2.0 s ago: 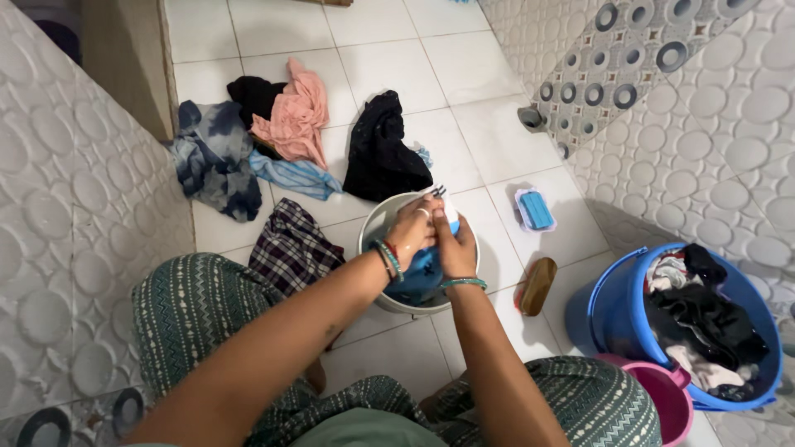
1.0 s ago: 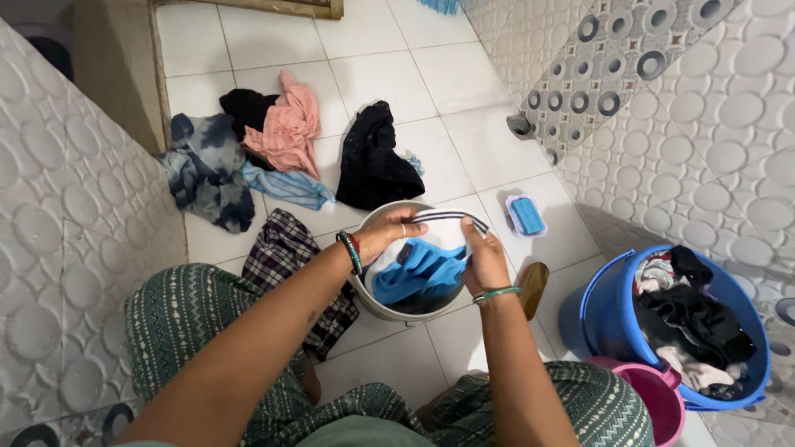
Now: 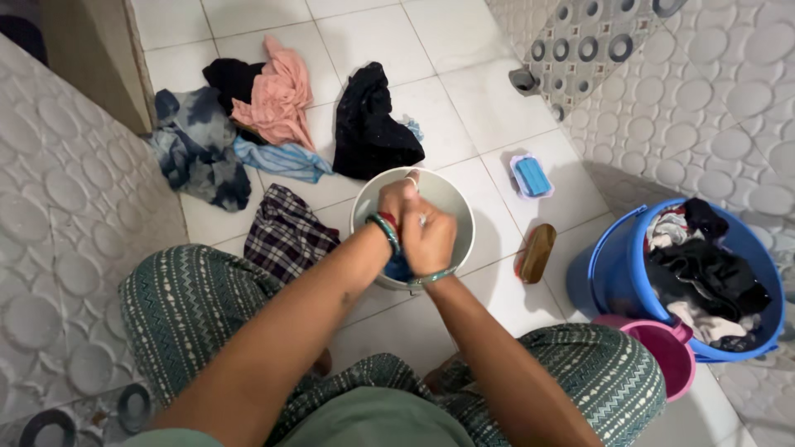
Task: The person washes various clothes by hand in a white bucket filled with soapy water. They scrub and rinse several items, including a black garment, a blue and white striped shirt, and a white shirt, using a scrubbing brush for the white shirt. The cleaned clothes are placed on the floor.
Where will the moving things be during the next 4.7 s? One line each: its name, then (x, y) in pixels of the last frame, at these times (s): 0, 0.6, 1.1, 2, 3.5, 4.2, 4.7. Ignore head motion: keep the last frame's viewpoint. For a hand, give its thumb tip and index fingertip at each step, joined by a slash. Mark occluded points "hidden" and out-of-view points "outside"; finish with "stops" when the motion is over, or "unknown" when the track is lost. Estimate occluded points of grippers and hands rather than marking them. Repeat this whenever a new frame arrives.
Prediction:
blue shirt with white striped collar: (399, 263) (425, 257) (399, 267) (428, 254) (418, 250) (431, 244) (402, 266)
left hand: (436, 198)/(433, 202) (438, 202)/(442, 213) (423, 186)/(424, 207) (436, 185)/(440, 200) (427, 178)/(423, 205) (423, 222)/(415, 229) (418, 180)/(417, 207)
right hand: (411, 197)/(408, 216) (461, 179)/(450, 201) (411, 207)/(409, 215) (457, 174)/(445, 186) (422, 213)/(426, 217) (463, 191)/(459, 196) (405, 221)/(415, 225)

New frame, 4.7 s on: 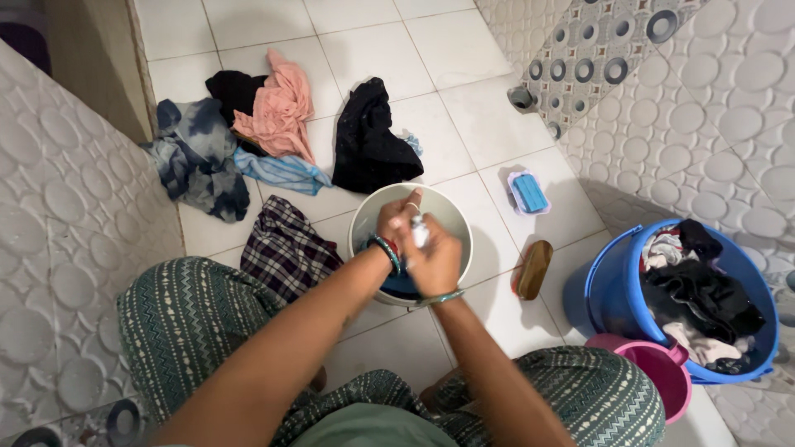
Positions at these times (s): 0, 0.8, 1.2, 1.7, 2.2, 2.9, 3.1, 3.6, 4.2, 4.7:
blue shirt with white striped collar: (402, 276) (401, 281) (402, 282) (417, 267) (415, 272) (446, 257) (438, 248) (404, 277) (423, 257) (422, 264)
left hand: (420, 191)/(418, 217) (420, 200)/(423, 220) (417, 198)/(426, 221) (425, 207)/(429, 219) (429, 204)/(432, 209) (417, 261)/(406, 265) (402, 215)/(405, 215) (409, 193)/(411, 216) (426, 206)/(431, 218) (433, 200)/(445, 215)
right hand: (407, 230)/(417, 235) (403, 228)/(407, 244) (411, 224)/(411, 237) (440, 192)/(434, 209) (436, 201)/(433, 218) (522, 193)/(501, 212) (497, 195)/(487, 201) (410, 226)/(417, 235) (444, 197)/(446, 214) (447, 208)/(447, 215)

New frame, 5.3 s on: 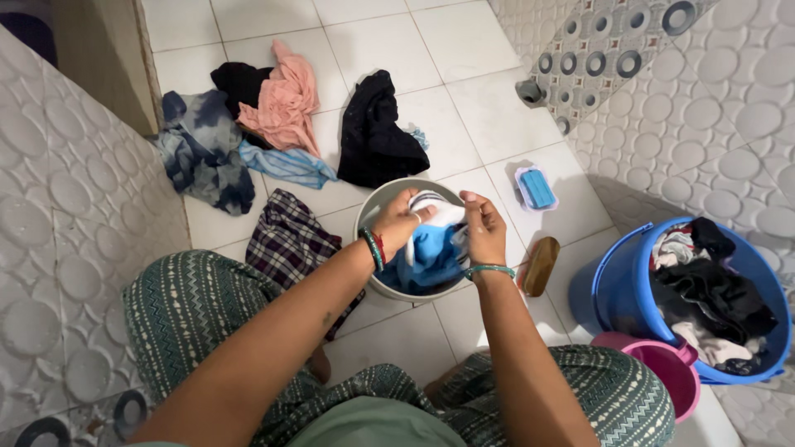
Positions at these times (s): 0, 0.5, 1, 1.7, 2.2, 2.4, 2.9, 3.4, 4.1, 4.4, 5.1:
blue shirt with white striped collar: (431, 248) (418, 261) (438, 250) (399, 270) (421, 264) (415, 242) (432, 208) (438, 211) (463, 184) (429, 225) (422, 244)
left hand: (434, 207)/(432, 196) (420, 190)/(423, 216) (424, 241)/(410, 228) (415, 189)/(425, 214) (423, 187)/(434, 205) (401, 147)/(417, 177) (396, 110)/(395, 117) (460, 155)/(449, 125) (413, 206)/(409, 195) (394, 208)/(394, 184) (414, 175)/(410, 171)
right hand: (471, 199)/(460, 200) (428, 217)/(425, 219) (519, 207)/(480, 207) (403, 223)/(412, 237) (435, 194)/(439, 219) (414, 252)/(437, 227) (497, 184)/(497, 159) (448, 160)/(448, 156) (556, 116)/(536, 107) (487, 216)/(477, 217) (423, 215)/(431, 190)

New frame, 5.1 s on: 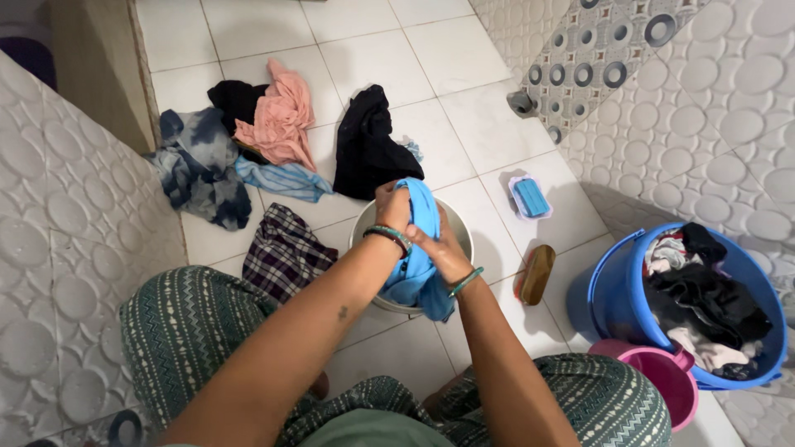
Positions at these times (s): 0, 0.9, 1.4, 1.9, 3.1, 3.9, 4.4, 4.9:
blue shirt with white striped collar: (416, 252) (414, 265) (428, 257) (426, 241) (413, 206) (431, 228) (395, 217) (390, 199)
left hand: (406, 184)/(403, 180) (420, 220)/(453, 211) (399, 237)/(407, 230) (419, 259)/(411, 258) (439, 187)/(430, 177) (445, 215)/(439, 216) (388, 191)/(399, 192) (408, 185)/(418, 192)
right hand: (415, 224)/(423, 199) (405, 257)/(404, 255) (419, 246)/(421, 229) (429, 238)/(431, 216) (410, 222)/(413, 196) (491, 232)/(443, 203) (436, 213)/(439, 203) (380, 247)/(398, 217)

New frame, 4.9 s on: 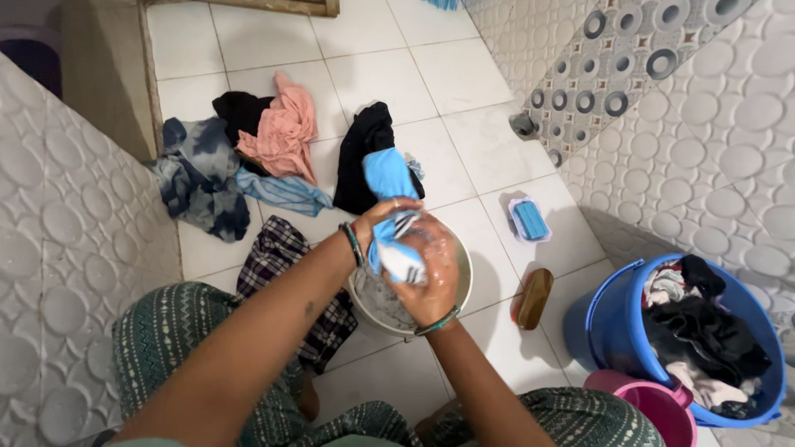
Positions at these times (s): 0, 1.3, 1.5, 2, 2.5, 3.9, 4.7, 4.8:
blue shirt with white striped collar: (394, 217) (460, 243) (453, 239) (405, 157) (393, 196) stops
white shirt: (383, 298) (383, 298) (383, 298) (383, 298) (387, 267) (399, 256) (383, 272) (380, 281)
left hand: (412, 203)/(421, 211) (444, 263)/(440, 229) (439, 260)/(429, 221) (413, 154)/(395, 122) (371, 251)/(385, 250) (369, 247)/(386, 241) (380, 266)/(399, 245) (393, 272)/(412, 246)
right hand: (384, 267)/(403, 239) (369, 260)/(359, 247) (369, 270)/(358, 260) (387, 211)/(382, 206) (416, 280)/(416, 280) (363, 296)/(369, 284) (419, 303)/(422, 287) (417, 292)/(425, 276)

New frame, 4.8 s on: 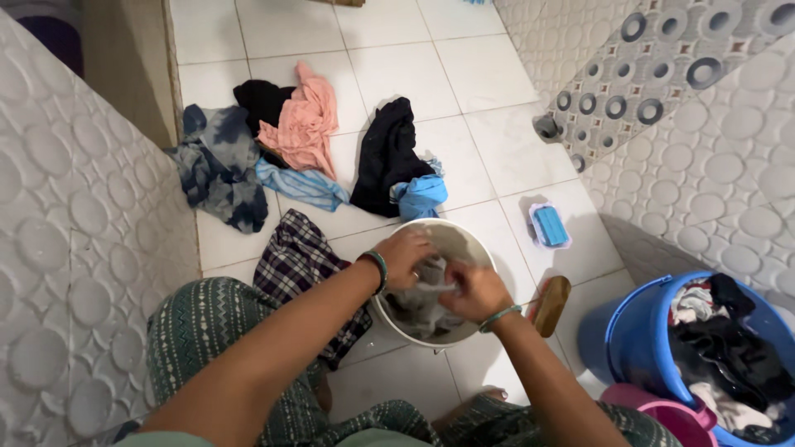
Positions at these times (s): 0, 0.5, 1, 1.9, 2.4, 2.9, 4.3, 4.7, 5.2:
white shirt: (426, 293) (441, 286) (441, 282) (454, 284) (450, 268) (453, 274) (442, 282) (452, 277) (443, 281)
left hand: (416, 274)/(437, 248) (457, 246)/(455, 220) (434, 230)/(438, 215) (471, 283)/(458, 227) (456, 228)/(442, 192) (439, 263)/(483, 226) (443, 280)/(436, 270) (442, 287)/(440, 281) (435, 268)/(439, 236)
right hand: (444, 297)/(452, 281) (465, 253)/(475, 220) (464, 284)/(479, 251) (481, 239)/(476, 251) (431, 288)/(436, 249) (447, 260)/(448, 242) (449, 259)/(459, 243) (470, 259)/(475, 243) (448, 268)/(459, 229)

